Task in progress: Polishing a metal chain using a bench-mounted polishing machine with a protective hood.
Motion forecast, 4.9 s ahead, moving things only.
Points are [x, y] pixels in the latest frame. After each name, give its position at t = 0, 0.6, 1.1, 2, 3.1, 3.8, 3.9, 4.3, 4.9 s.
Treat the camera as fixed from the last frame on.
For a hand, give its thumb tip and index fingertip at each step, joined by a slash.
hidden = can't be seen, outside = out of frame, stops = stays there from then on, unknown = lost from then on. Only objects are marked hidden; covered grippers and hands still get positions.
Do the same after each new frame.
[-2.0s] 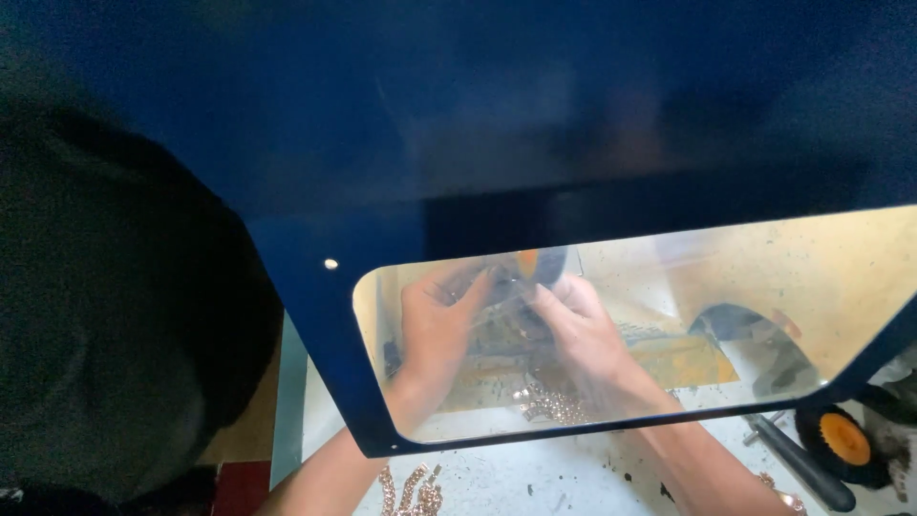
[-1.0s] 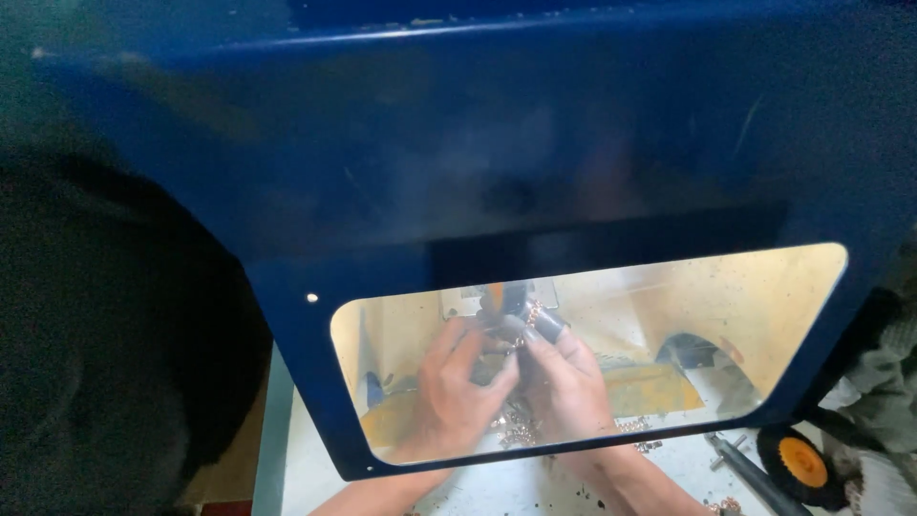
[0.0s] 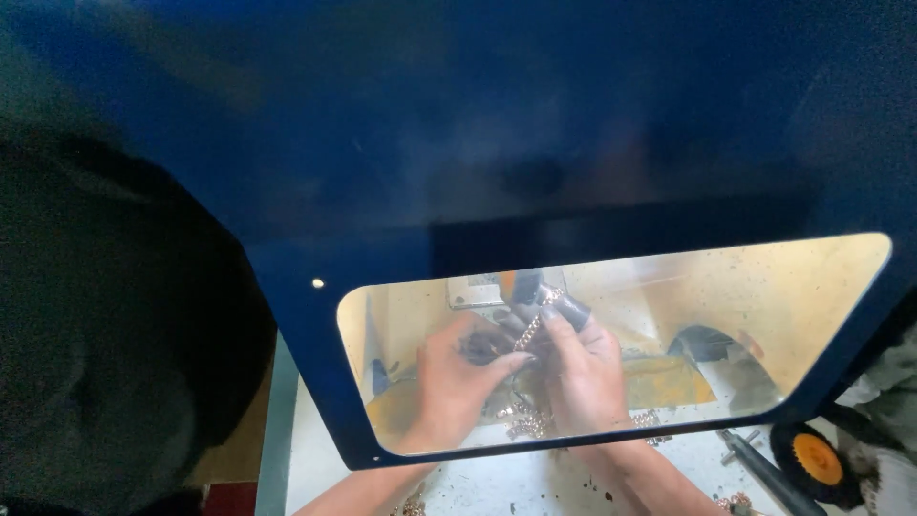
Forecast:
gold link chain: [530, 331] [529, 329] [516, 322] [524, 330] [510, 309] [512, 312] [513, 312] [512, 310] [507, 308]
dark tapered mandrel: [562, 305] [563, 301] [550, 318] [559, 290] [523, 302] stops
left hand: [532, 353]/[513, 344] [517, 346]/[509, 331] [505, 327]/[498, 332] [512, 357]/[511, 342] [497, 308]/[496, 290] [496, 310]/[495, 291] stops
right hand: [546, 309]/[531, 289] [543, 306]/[527, 301] [526, 319]/[515, 303] [539, 296]/[529, 288] [502, 307]/[496, 327] [511, 310]/[504, 330] [515, 308]/[506, 329] [500, 312]/[494, 330] [500, 312]/[494, 335]

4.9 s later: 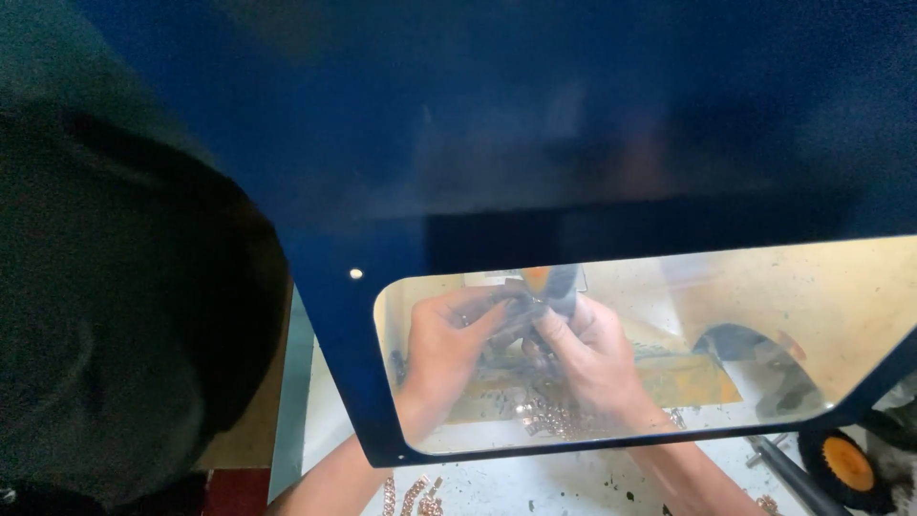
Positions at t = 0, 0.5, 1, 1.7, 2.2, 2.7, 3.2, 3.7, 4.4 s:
gold link chain: [536, 304] [535, 303] [535, 304] [534, 305] [530, 304] [522, 301] [540, 323] [542, 311] [536, 322]
dark tapered mandrel: [549, 298] [545, 300] [543, 301] [545, 299] [541, 297] [532, 294] [550, 324] [551, 307] [542, 321]
left hand: [518, 303]/[516, 286] [510, 304]/[510, 286] [511, 305]/[506, 287] [510, 306]/[508, 286] [506, 303]/[499, 284] [500, 305]/[490, 289] [514, 341]/[517, 307] [522, 318]/[515, 289] [507, 336]/[511, 301]
right hand: [529, 308]/[522, 331] [526, 314]/[518, 334] [533, 319]/[515, 334] [528, 299]/[518, 343] [523, 298]/[534, 346] [522, 296]/[529, 357] [541, 336]/[512, 325] [539, 311]/[522, 335] [531, 335]/[497, 315]

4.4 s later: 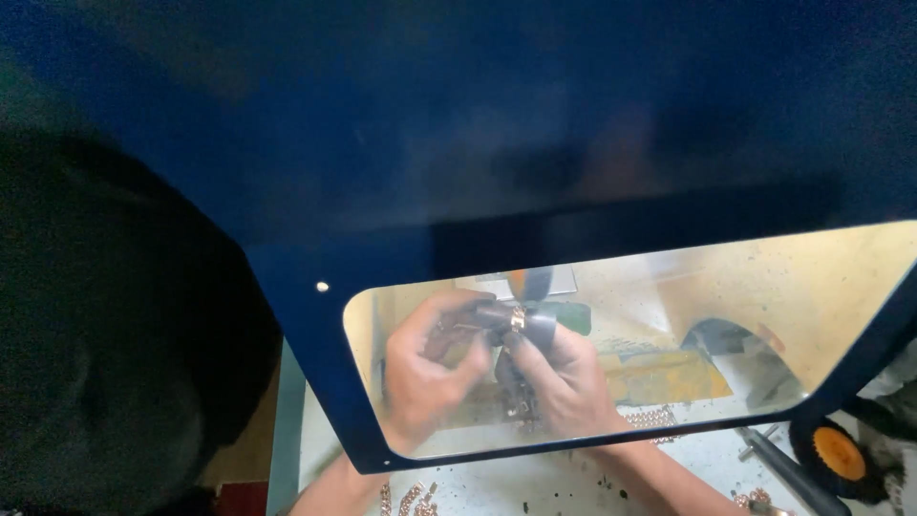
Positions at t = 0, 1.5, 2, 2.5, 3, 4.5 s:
gold link chain: [517, 321] [509, 319] [524, 306] [513, 298] [507, 294] [515, 294]
dark tapered mandrel: [523, 320] [534, 311] [558, 303] [549, 299] [544, 301] [541, 302]
left hand: [489, 336]/[492, 301] [506, 331]/[505, 316] [505, 310]/[506, 294] [501, 296]/[496, 286] [490, 294]/[487, 278] [487, 284]/[489, 280]
right hand: [513, 334]/[481, 316] [515, 345]/[500, 299] [537, 312]/[535, 316] [532, 307]/[555, 336] [520, 302]/[536, 337] [529, 313]/[548, 335]

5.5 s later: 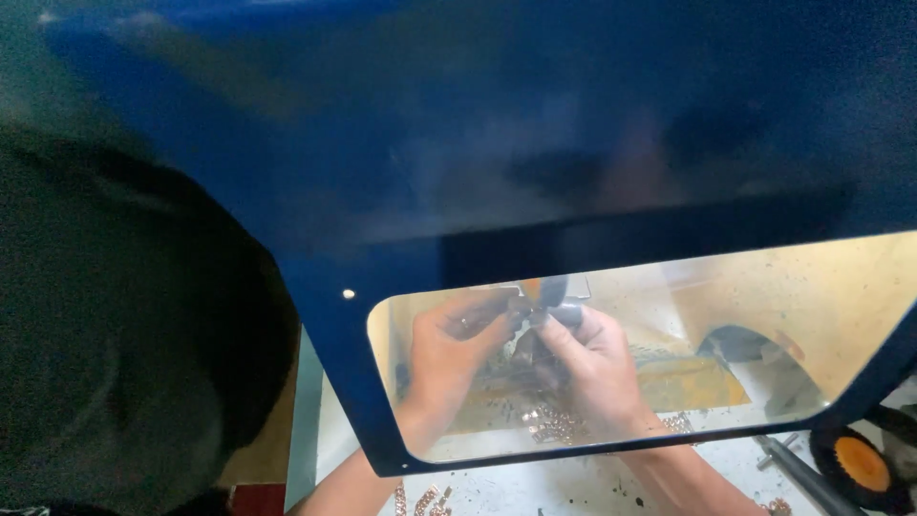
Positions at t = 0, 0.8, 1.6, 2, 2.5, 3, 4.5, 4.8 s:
gold link chain: [533, 312] [536, 313] [540, 312] [534, 309] [532, 306] [535, 310] [536, 321] [545, 338]
dark tapered mandrel: [553, 312] [553, 311] [553, 307] [548, 308] [548, 311] [548, 313] [544, 321] [554, 343]
left hand: [519, 313]/[512, 290] [511, 311]/[508, 290] [511, 301]/[504, 279] [512, 299]/[504, 277] [516, 306]/[508, 279] [516, 308]/[509, 280] [518, 338]/[508, 307] [539, 365]/[539, 353]
right hand: [537, 314]/[521, 343] [536, 313]/[514, 337] [526, 302]/[523, 339] [527, 312]/[513, 330] [525, 314]/[508, 329] [527, 315]/[510, 333] [523, 335]/[527, 368] [536, 355]/[516, 358]

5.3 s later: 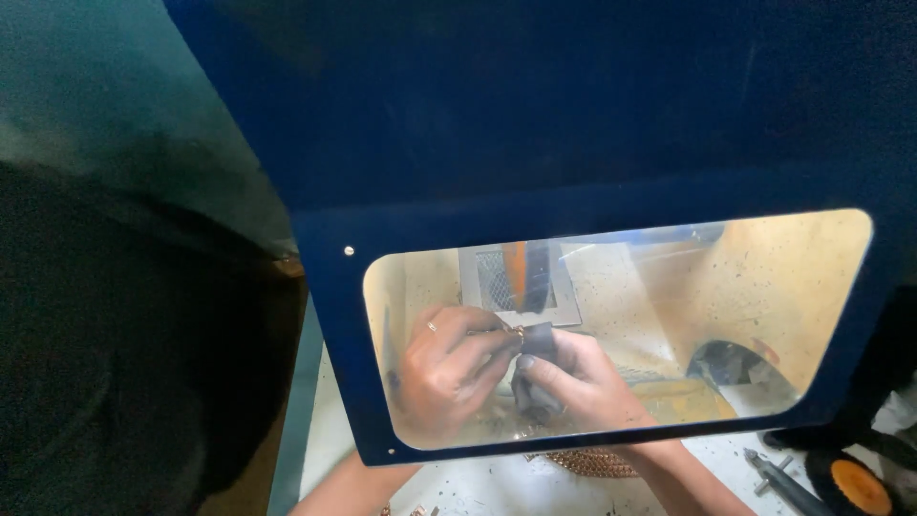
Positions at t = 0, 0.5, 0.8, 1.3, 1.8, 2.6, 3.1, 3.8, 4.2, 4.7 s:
gold link chain: [519, 338] [531, 329] [515, 338] [525, 322] [525, 317] [526, 324] [525, 324] [527, 320] [525, 319] [521, 316]
dark tapered mandrel: [533, 341] [575, 313] [538, 338] [545, 317] [548, 319] [546, 320] [545, 319] [541, 319] stops
left hand: [511, 340]/[511, 336] [499, 332]/[502, 328] [506, 337]/[504, 327] [517, 328]/[511, 309] [514, 323]/[511, 313] [515, 320]/[513, 308] [511, 321]/[510, 309] [505, 320]/[504, 308] stops
right hand: [520, 362]/[506, 370] [572, 327]/[544, 319] [520, 346]/[503, 342] [525, 317]/[524, 344] [530, 319]/[528, 355] [528, 332]/[513, 330] [530, 326]/[513, 334] [527, 333]/[512, 337] [520, 321]/[516, 353] [519, 310]/[511, 341]

